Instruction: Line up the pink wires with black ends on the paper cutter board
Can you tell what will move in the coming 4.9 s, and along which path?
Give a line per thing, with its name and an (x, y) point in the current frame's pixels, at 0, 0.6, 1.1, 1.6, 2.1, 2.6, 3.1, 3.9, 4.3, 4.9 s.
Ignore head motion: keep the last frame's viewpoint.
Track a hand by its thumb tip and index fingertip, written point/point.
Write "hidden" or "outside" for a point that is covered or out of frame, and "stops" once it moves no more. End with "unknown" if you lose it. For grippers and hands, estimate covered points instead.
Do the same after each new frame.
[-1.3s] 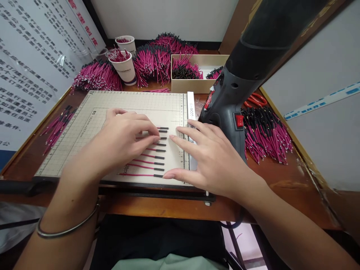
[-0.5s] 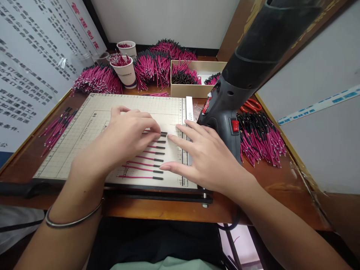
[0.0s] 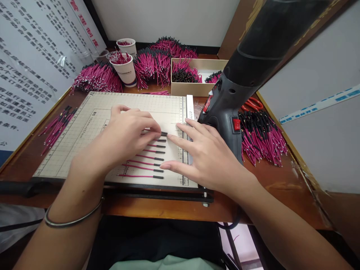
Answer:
pink wire with black end: (163, 132) (163, 132) (163, 132) (162, 132) (162, 132) (162, 130) (162, 130) (155, 129) stops

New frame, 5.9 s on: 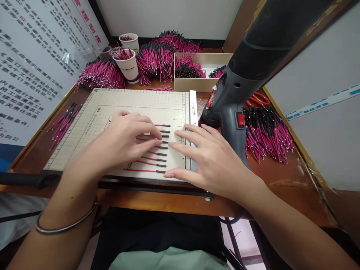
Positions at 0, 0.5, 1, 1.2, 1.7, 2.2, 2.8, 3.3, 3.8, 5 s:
right hand: (163, 172)/(169, 145) (163, 172)/(169, 146) (164, 176)/(166, 145) (162, 176)/(165, 146) (160, 181)/(169, 145) (206, 132)/(208, 113) (164, 172)/(170, 146) (160, 175)/(170, 147) stops

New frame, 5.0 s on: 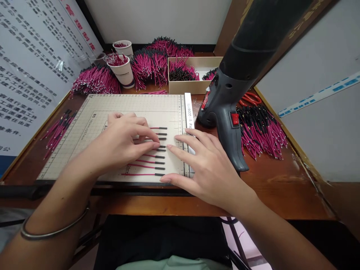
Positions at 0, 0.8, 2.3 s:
pink wire with black end: (160, 146) (159, 145) (149, 144)
right hand: (160, 178)/(168, 149) (159, 177)/(167, 149) (218, 131)/(235, 103)

